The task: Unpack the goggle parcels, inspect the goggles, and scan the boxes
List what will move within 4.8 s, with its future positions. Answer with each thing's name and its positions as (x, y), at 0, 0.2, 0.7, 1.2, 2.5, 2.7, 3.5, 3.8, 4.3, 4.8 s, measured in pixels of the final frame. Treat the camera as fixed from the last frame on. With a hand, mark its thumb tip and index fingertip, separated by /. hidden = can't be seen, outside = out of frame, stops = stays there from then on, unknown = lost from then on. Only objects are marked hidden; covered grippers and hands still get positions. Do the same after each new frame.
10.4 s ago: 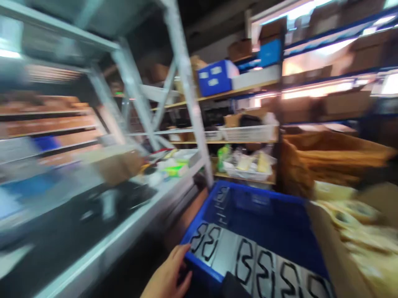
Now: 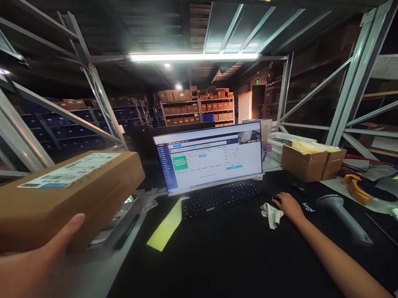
small taped cardboard parcel: hidden hidden (207, 270) (197, 266) (192, 281) (196, 276) outside outside (187, 294) (179, 274)
black utility knife: hidden hidden (282, 182) (219, 193) (225, 240) (242, 210) (202, 218) (206, 221) (241, 232) (236, 211)
wrapped white goggle box: hidden hidden hidden hidden hidden hidden (187, 281) (187, 281) (187, 281) (175, 270)
right hand: (274, 199)/(275, 199) (277, 198)/(276, 197) (281, 190)/(282, 183) (218, 207)/(219, 212) (232, 234)/(218, 241) (245, 211)/(239, 210) (204, 242)/(201, 228) (206, 237)/(203, 225) (250, 234)/(238, 235) (248, 210)/(238, 207)

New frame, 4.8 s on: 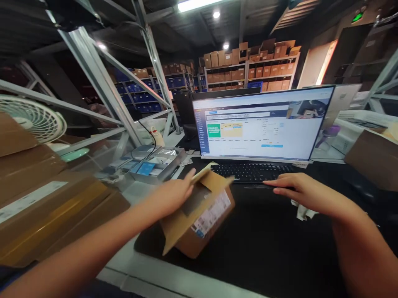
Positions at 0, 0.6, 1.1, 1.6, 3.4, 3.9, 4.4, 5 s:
small taped cardboard parcel: (199, 211) (195, 204) (193, 202) (190, 205) (203, 207) (215, 201) (193, 204) (144, 187)
black utility knife: (259, 185) (210, 232) (238, 195) (315, 172) hidden (300, 189) stops
wrapped white goggle box: (196, 208) (188, 196) (185, 197) (187, 195) (202, 199) hidden hidden (214, 204)
left hand: (191, 189)/(191, 176) (177, 194)/(176, 190) (162, 193)/(170, 182) (163, 201)/(175, 197) (171, 174)/(180, 179) (169, 202)/(161, 172) (171, 214)/(178, 170) (121, 188)/(133, 190)
right hand: (273, 188)/(262, 182) (228, 236)/(211, 228) (249, 198)/(240, 190) (316, 172)/(324, 170) (223, 214)/(213, 185) (227, 219)/(232, 180) (219, 224)/(214, 207) (236, 216)/(232, 187)

